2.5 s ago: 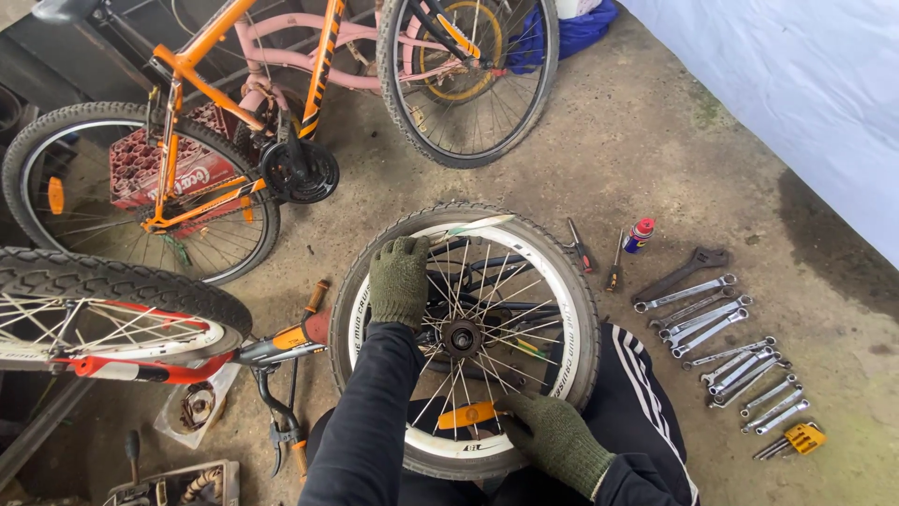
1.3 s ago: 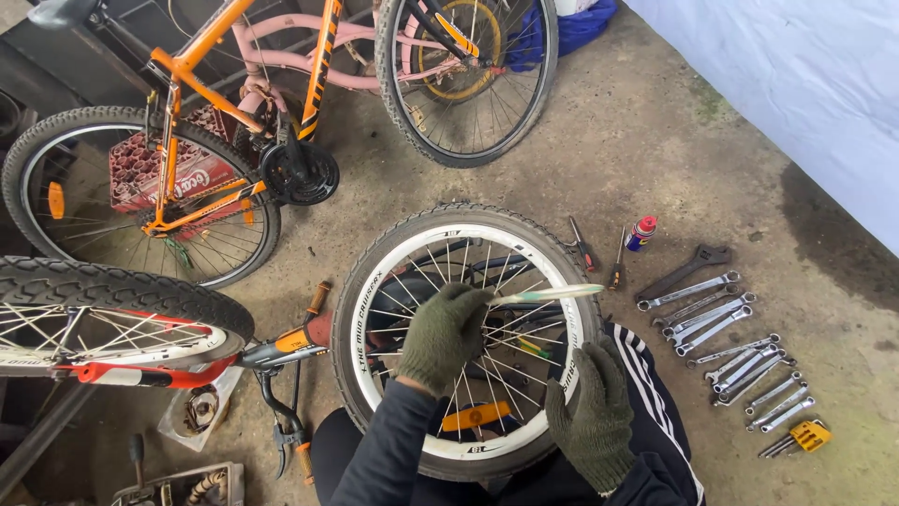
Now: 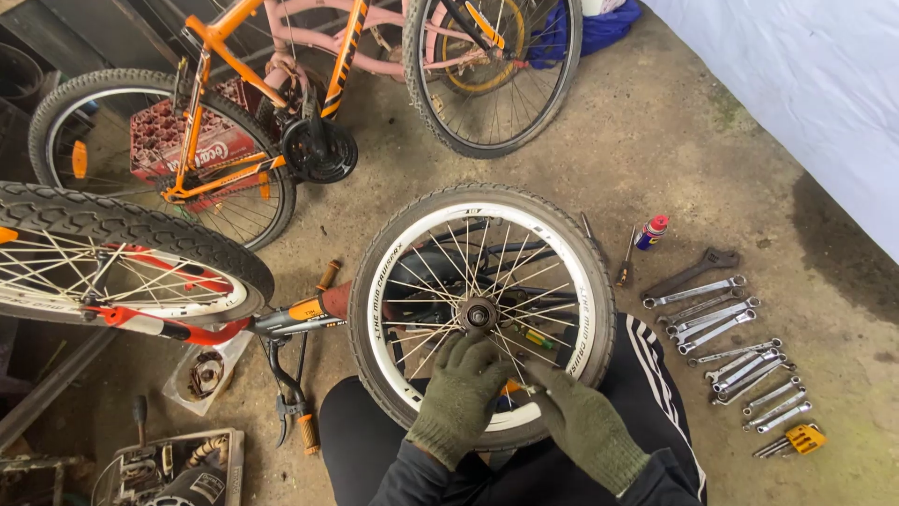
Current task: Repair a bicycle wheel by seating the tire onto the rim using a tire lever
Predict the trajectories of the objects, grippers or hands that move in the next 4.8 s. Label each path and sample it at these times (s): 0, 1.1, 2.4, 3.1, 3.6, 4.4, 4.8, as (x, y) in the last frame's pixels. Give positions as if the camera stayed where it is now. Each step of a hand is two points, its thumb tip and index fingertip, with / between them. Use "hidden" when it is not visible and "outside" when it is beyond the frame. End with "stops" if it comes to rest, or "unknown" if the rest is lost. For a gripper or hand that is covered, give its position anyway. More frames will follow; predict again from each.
white and green toothbrush: (517, 377) (522, 291) (529, 281) (547, 297) (576, 291) (572, 294) (540, 342)
left hand: (502, 383)/(513, 364) (453, 379)/(425, 334) stops
right hand: (538, 404)/(532, 364) (535, 311)/(540, 306) (539, 303)/(555, 317) (562, 325)/(573, 321) (588, 311)/(598, 299) (586, 318)/(588, 301) (541, 356)/(536, 329)

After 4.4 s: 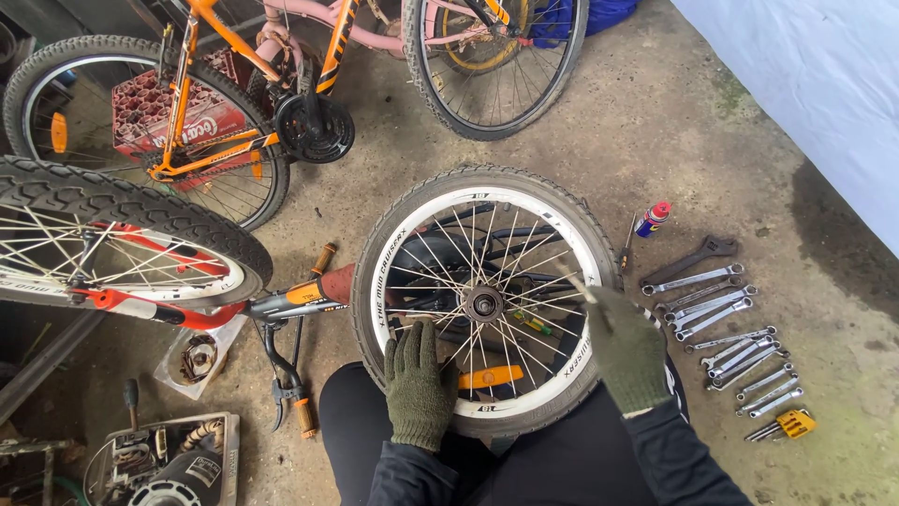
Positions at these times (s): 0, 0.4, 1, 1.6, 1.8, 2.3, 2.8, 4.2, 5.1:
white and green toothbrush: (577, 282) (545, 331) (537, 340) (563, 359) (544, 358) (555, 370) (548, 363) (573, 369) (573, 364)
right hand: (592, 307)/(593, 289) (545, 344)/(541, 317) (541, 368)/(540, 332) (567, 382)/(570, 362) (545, 374)/(544, 352) (557, 389)/(555, 366) (557, 394)/(555, 366) (569, 393)/(571, 366) (555, 487)/(557, 449)

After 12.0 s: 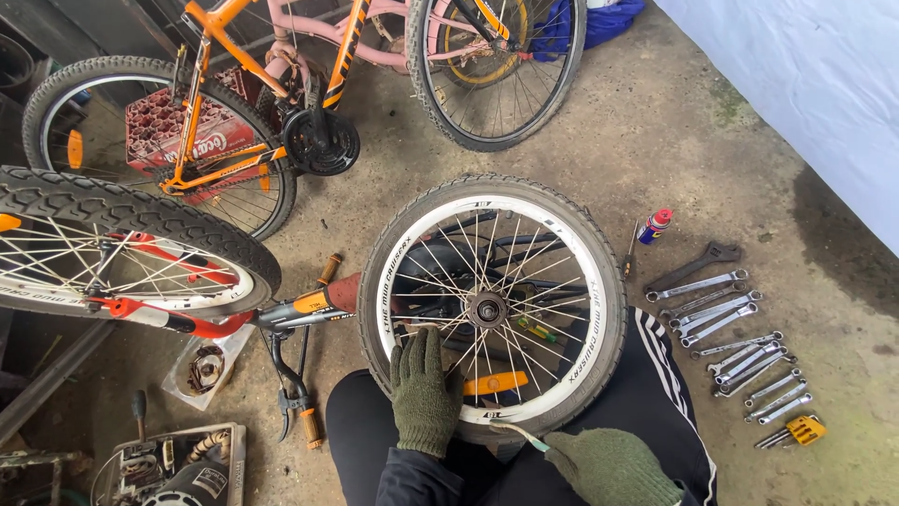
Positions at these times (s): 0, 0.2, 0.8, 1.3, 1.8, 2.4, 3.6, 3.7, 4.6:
left hand: (458, 374)/(432, 328) (459, 373)/(431, 327) (457, 377)/(433, 335) (463, 394)/(453, 364) (485, 413)/(486, 396) (507, 445)/(515, 425) (491, 441)/(493, 429) (502, 442)/(505, 435) (466, 437)/(473, 425)

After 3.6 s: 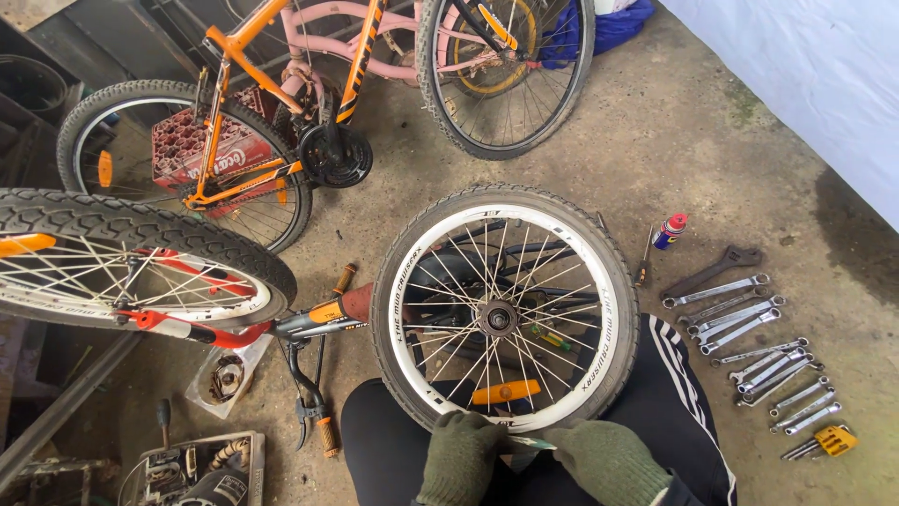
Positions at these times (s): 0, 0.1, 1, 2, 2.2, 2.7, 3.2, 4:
white and green toothbrush: (531, 441) (545, 440) (512, 440) (549, 436) (560, 430) (568, 428) (507, 448) (458, 436)
left hand: (504, 446)/(505, 434) (515, 447)/(517, 440) (478, 442)/(485, 430) (507, 451)/(507, 434) (508, 445)/(516, 435) (520, 443)/(528, 436) (454, 433)/(462, 418) (428, 408)/(422, 389)
right hand: (562, 456)/(550, 441) (576, 457)/(565, 442) (538, 451)/(537, 441) (587, 446)/(582, 434) (601, 440)/(596, 428) (604, 435)/(599, 423) (533, 467)/(541, 458) (474, 464)/(483, 453)

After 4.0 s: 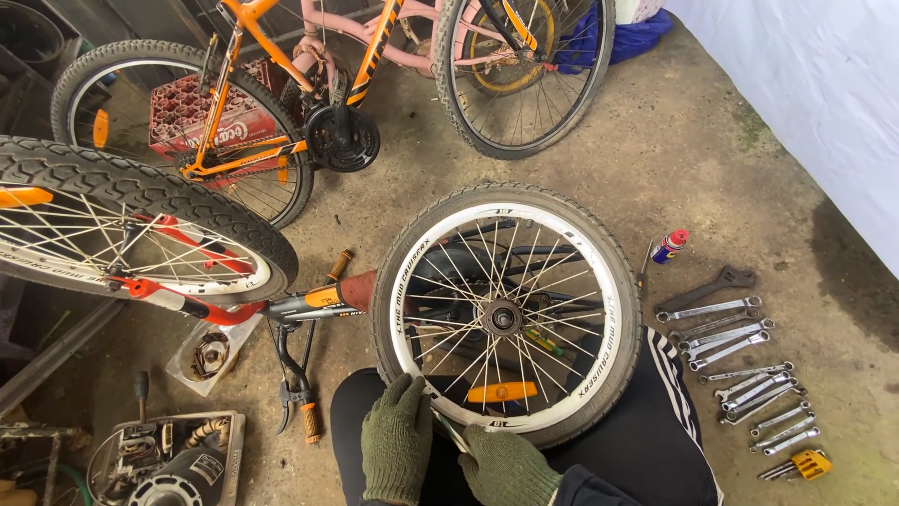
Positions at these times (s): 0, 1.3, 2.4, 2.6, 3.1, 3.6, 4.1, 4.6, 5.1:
white and green toothbrush: (452, 432) (410, 360) (409, 335) (403, 341) (398, 362) (398, 325) (384, 346) (382, 334) (388, 297)
left hand: (426, 402)/(421, 382) (427, 412)/(413, 361) (412, 354)/(407, 324) (407, 371)/(402, 338) (407, 402)/(394, 365) (405, 358)/(396, 327) (391, 387)/(382, 349) (390, 371)/(384, 336) (392, 335)/(386, 296)
right hand: (467, 461)/(476, 450) outside/(424, 471) (480, 417)/(469, 402) (477, 417)/(469, 405) (480, 417)/(469, 403) (480, 414)/(471, 402) (480, 416)/(467, 402) (478, 417)/(467, 404) (482, 411)/(474, 398)

